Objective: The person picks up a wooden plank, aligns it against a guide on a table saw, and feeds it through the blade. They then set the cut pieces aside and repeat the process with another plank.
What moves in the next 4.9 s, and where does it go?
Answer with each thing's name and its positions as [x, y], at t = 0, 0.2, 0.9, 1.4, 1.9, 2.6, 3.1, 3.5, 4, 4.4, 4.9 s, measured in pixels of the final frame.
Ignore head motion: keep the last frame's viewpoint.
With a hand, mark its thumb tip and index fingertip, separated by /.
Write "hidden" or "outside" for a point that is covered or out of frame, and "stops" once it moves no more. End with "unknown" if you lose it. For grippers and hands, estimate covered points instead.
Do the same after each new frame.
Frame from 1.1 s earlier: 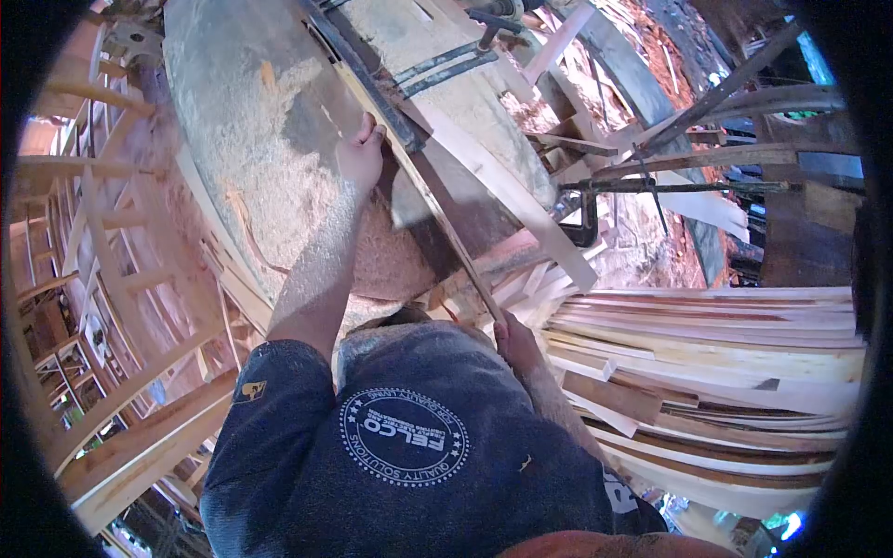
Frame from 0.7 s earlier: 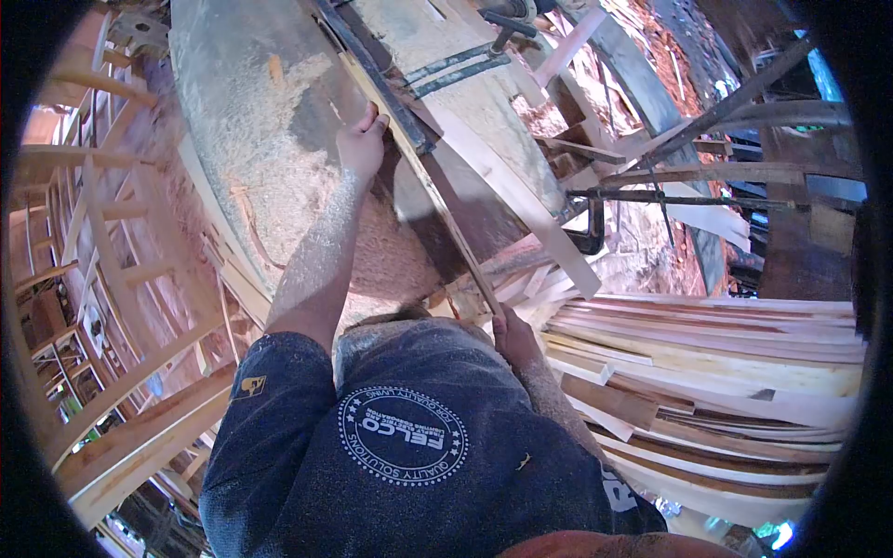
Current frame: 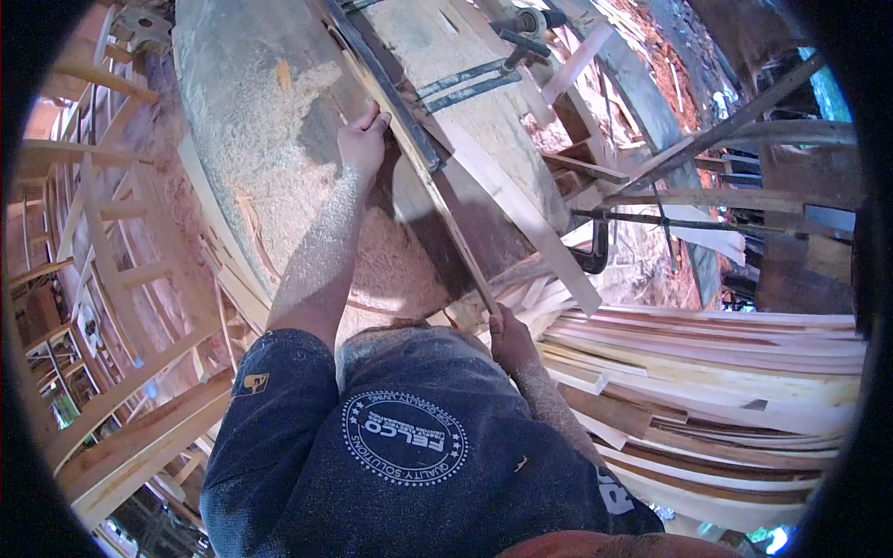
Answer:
long pale wooden plank: [423, 176] [420, 171] [421, 170] [412, 155] [423, 172] [408, 145] [400, 133] [395, 125] [415, 161] [395, 126] [393, 126]
left hand: [386, 115]/[375, 105] [382, 112]/[372, 103] [411, 154]/[401, 145] [406, 138]/[393, 128] [416, 163]/[401, 150] [397, 131]/[390, 128] [391, 122]/[383, 115] [384, 111]/[375, 105] [425, 182]/[414, 167] [396, 130]/[389, 127] [394, 127]/[388, 118]
right hand: [493, 316]/[493, 305] [492, 313]/[493, 301] [483, 300]/[489, 277] [475, 283]/[480, 265] [488, 311]/[491, 301] [472, 283]/[483, 282] [463, 269]/[477, 271] [456, 259]/[467, 261] [483, 305]/[493, 302] [453, 256]/[464, 256] [453, 251]/[466, 251]

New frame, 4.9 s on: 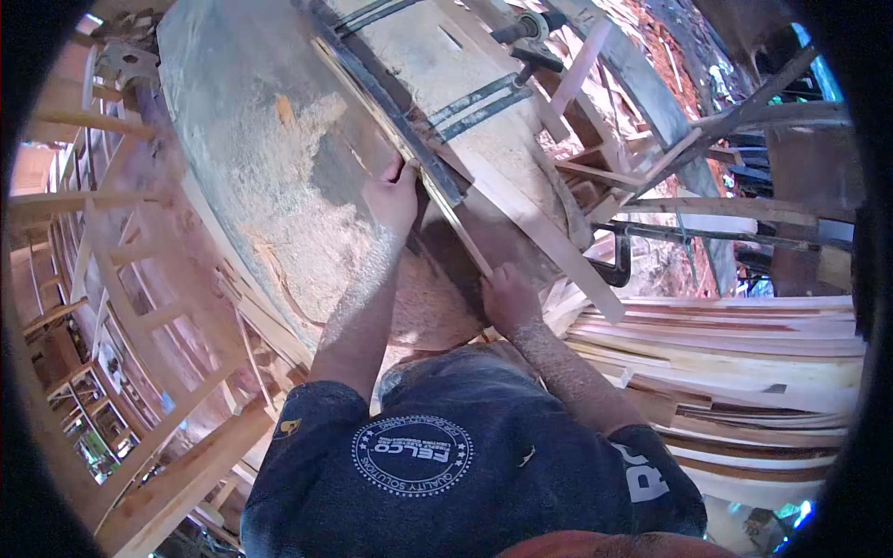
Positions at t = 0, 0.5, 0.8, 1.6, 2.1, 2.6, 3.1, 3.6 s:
long pale wooden plank: [409, 160] [405, 153] [414, 161] [538, 353] [560, 401] [608, 424] [624, 428] [634, 436]
thin pale wooden slat: hidden hidden hidden [547, 348] [617, 407] [642, 425] [657, 423] [679, 403]
left hand: [411, 162]/[402, 151] [409, 157]/[400, 148] [416, 166]/[407, 157] [531, 363]/[532, 346] [559, 405]/[563, 373] [614, 429]/[621, 402] [627, 434]/[638, 411] [636, 441]/[647, 419]
right hand: [482, 283]/[494, 281] [480, 279]/[492, 275] [490, 286]/[499, 284] [587, 418]/[588, 402] [637, 443]/[637, 447] [640, 462]/[634, 464] [648, 461]/[647, 462] [655, 461]/[659, 464]

